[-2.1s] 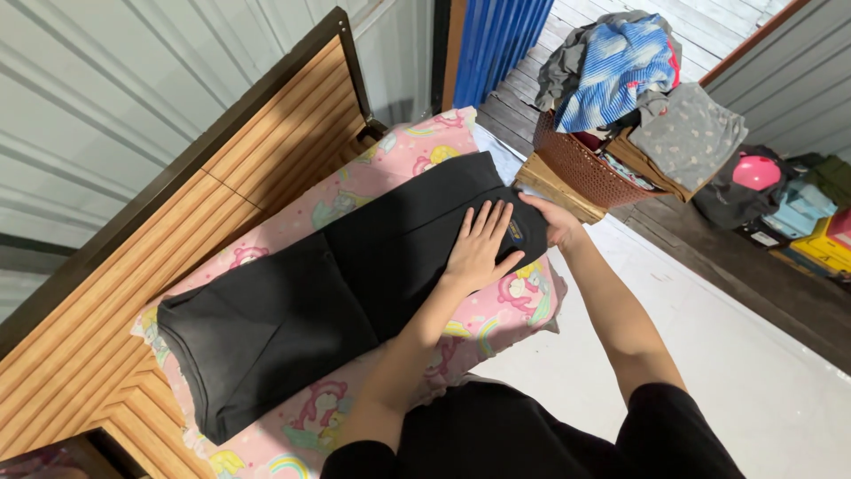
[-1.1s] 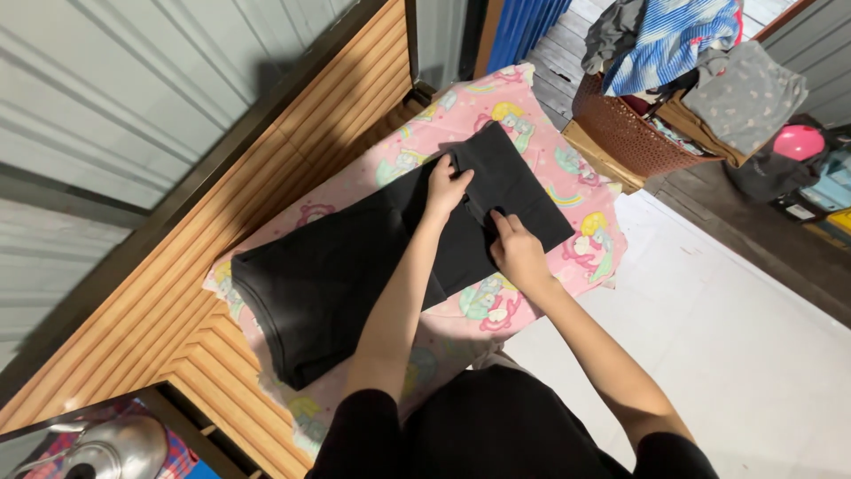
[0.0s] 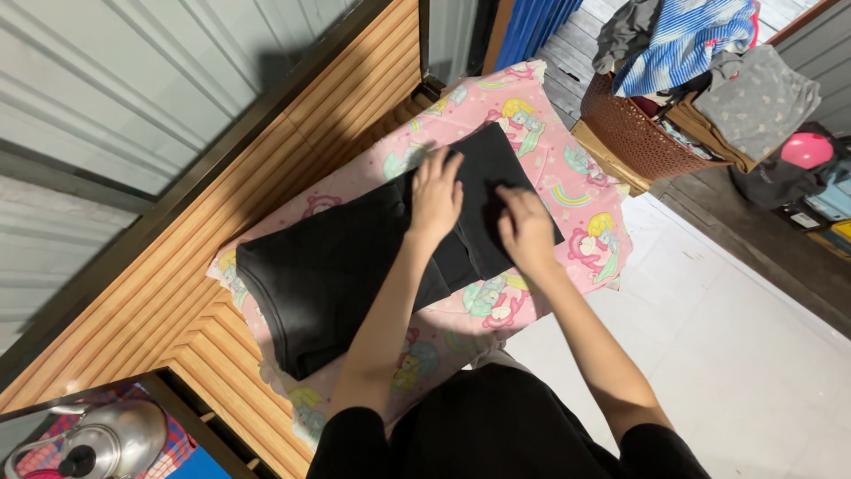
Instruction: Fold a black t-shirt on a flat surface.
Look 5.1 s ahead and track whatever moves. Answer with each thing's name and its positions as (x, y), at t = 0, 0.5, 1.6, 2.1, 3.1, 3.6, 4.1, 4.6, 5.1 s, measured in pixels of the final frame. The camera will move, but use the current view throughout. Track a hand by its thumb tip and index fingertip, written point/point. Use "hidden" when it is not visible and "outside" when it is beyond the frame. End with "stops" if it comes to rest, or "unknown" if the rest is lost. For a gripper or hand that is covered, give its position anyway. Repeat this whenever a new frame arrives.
left hand: (456, 183)/(454, 151) (514, 166)/(521, 137) (541, 202)/(547, 164) (495, 146)/(493, 111) (492, 132)/(491, 99) (495, 157)/(501, 126) (501, 178)/(504, 141) (506, 140)/(514, 114) (501, 131)/(511, 127)
right hand: (507, 215)/(502, 188) (510, 227)/(530, 188) (534, 254)/(557, 216) (535, 251)/(554, 220) (482, 229)/(533, 180) (483, 239)/(531, 187) (502, 265)/(544, 220) (516, 258)/(547, 223) (541, 220)/(555, 212)

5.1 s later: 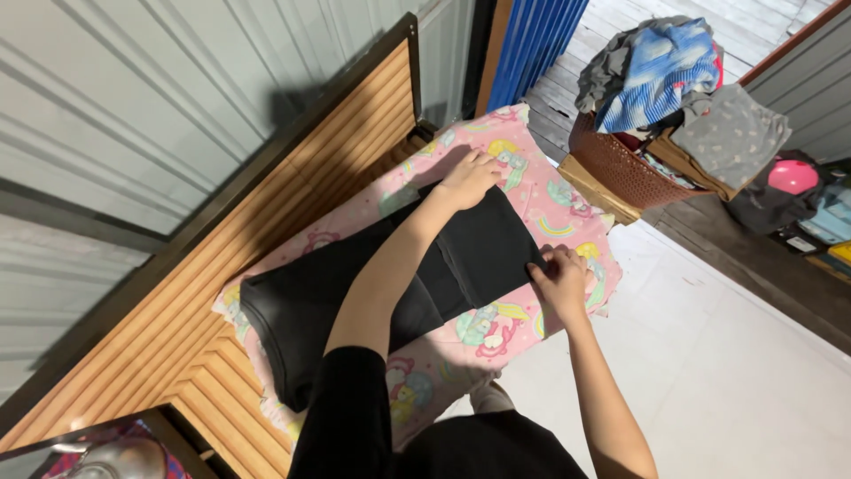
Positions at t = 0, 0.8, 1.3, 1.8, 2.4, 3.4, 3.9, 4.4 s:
black t-shirt: (392, 286) (357, 309) (389, 301) (466, 248) (467, 255) (429, 263) (422, 271) (430, 264)
left hand: (488, 183)/(498, 178) (311, 287)/(316, 281) (409, 205)/(401, 195) (547, 142)/(542, 123) (486, 153)/(494, 144) (340, 246)/(344, 244) (425, 285)/(423, 264) (441, 303)/(430, 260)
right hand: (531, 267)/(544, 260) (364, 380)/(359, 369) (513, 280)/(520, 278) (606, 237)/(612, 238) (546, 276)/(553, 269) (402, 361)/(397, 352) (482, 290)/(486, 262) (511, 296)/(518, 275)

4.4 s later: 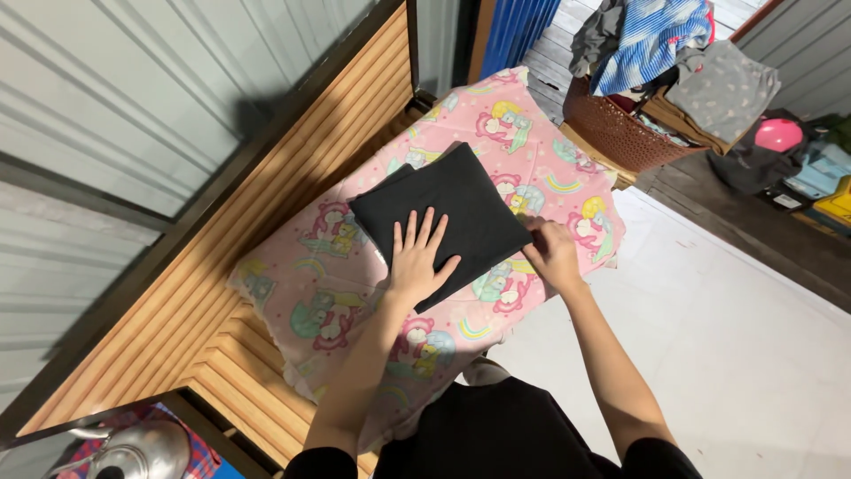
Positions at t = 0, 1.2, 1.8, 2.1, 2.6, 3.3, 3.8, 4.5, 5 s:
left hand: (457, 258)/(443, 216) (492, 155)/(473, 151) (499, 201)/(501, 170) (477, 186)/(475, 155) (368, 199)/(360, 197) (371, 194)/(366, 192) (369, 192)/(364, 192) (436, 249)/(404, 216) (417, 227)/(387, 204)
right hand: (524, 247)/(530, 227) (536, 247)/(536, 231) (500, 231)/(510, 195) (500, 231)/(510, 196) (451, 262)/(462, 221) (429, 305)/(425, 292) (427, 301)/(424, 291) (463, 238)/(466, 199) (464, 205)/(471, 171)

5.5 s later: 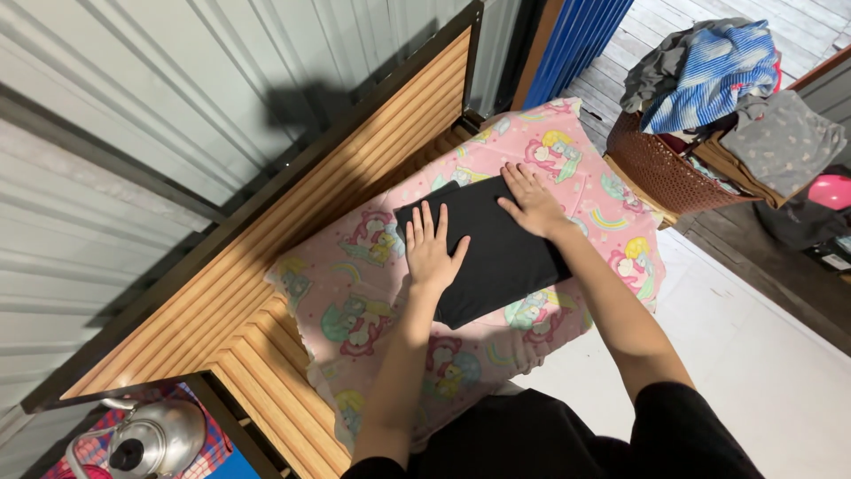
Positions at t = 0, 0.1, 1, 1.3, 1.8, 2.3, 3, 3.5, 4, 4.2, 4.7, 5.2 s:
left hand: (467, 237)/(442, 203) (467, 237)/(443, 203) (519, 166)/(510, 164) (518, 161)/(512, 155) (540, 215)/(539, 185) (541, 230)/(535, 193) (453, 288)/(437, 253) (445, 328)/(443, 305) (462, 238)/(446, 204) (422, 234)/(405, 202) (438, 231)/(424, 197) (426, 217)/(409, 199)
right hand: (499, 202)/(504, 168) (508, 196)/(510, 164) (556, 257)/(564, 258) (561, 256)/(574, 248) (553, 282)/(552, 260) (550, 280)/(549, 258) (553, 284)/(550, 263) (554, 282)/(551, 261) (479, 243)/(486, 206) (514, 225)/(534, 190) (477, 220)/(486, 182) (522, 206)/(528, 200)

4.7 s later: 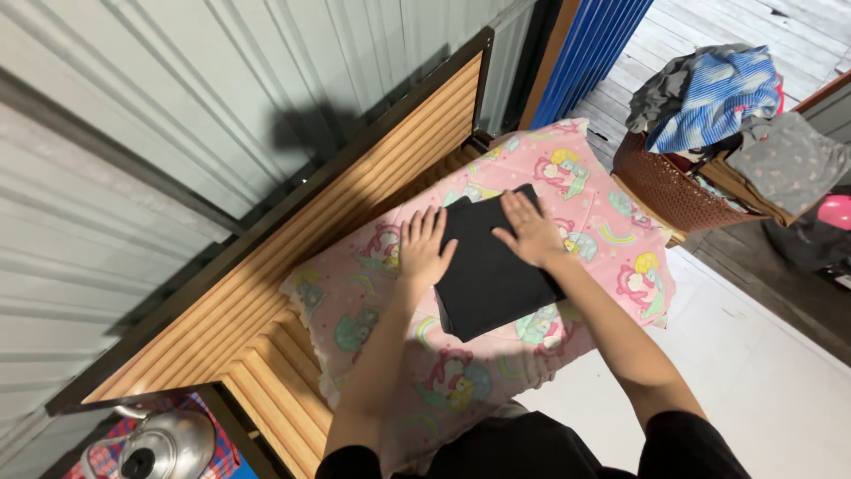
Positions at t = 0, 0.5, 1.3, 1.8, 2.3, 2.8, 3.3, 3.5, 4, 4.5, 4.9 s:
black t-shirt: (489, 263) (497, 256) (536, 217) (524, 237) (518, 230) stops
left hand: (456, 239)/(442, 206) (443, 226)/(426, 208) (451, 195)/(471, 189) (430, 212)/(432, 195) (504, 259)/(487, 217) (520, 240)/(497, 201) (525, 253)/(515, 221) (525, 262)/(517, 230) (502, 257)/(484, 226) (540, 278)/(535, 244) (545, 283)/(534, 243)
right hand: (494, 229)/(503, 192) (538, 217)/(543, 211) (545, 286)/(539, 271) (525, 315)/(522, 294) (539, 266)/(554, 220) (534, 199)/(549, 162) (527, 236)/(539, 203) (543, 248)/(556, 215) (595, 235)/(612, 209) (599, 258)/(602, 239) (601, 267)/(602, 262)

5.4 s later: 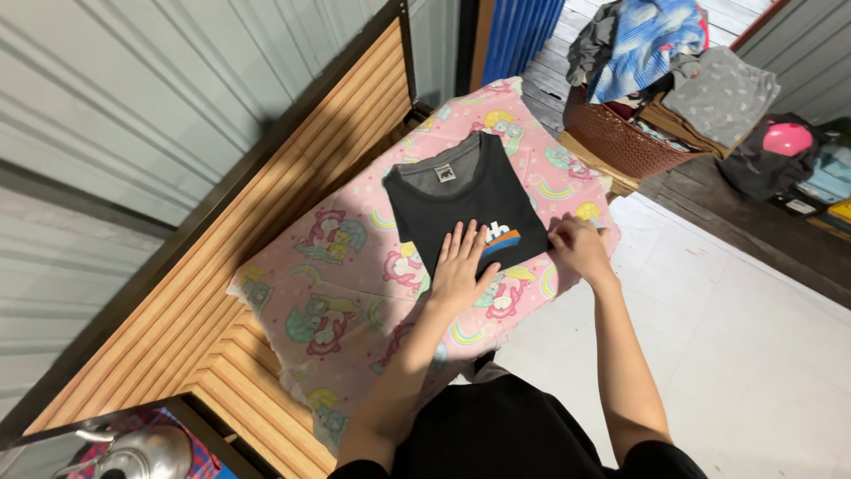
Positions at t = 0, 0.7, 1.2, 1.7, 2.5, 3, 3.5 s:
left hand: (496, 265)/(480, 226) (408, 199)/(387, 170) (397, 174)/(388, 175) (413, 185)/(406, 169) (462, 193)/(436, 158) (459, 201)/(446, 167) (474, 242)/(454, 208)
right hand: (550, 236)/(555, 229) (499, 249)/(517, 205) (433, 269)/(450, 206) (457, 244)/(459, 210) (476, 171)/(484, 132) (469, 189)/(474, 152) (486, 227)/(486, 196)

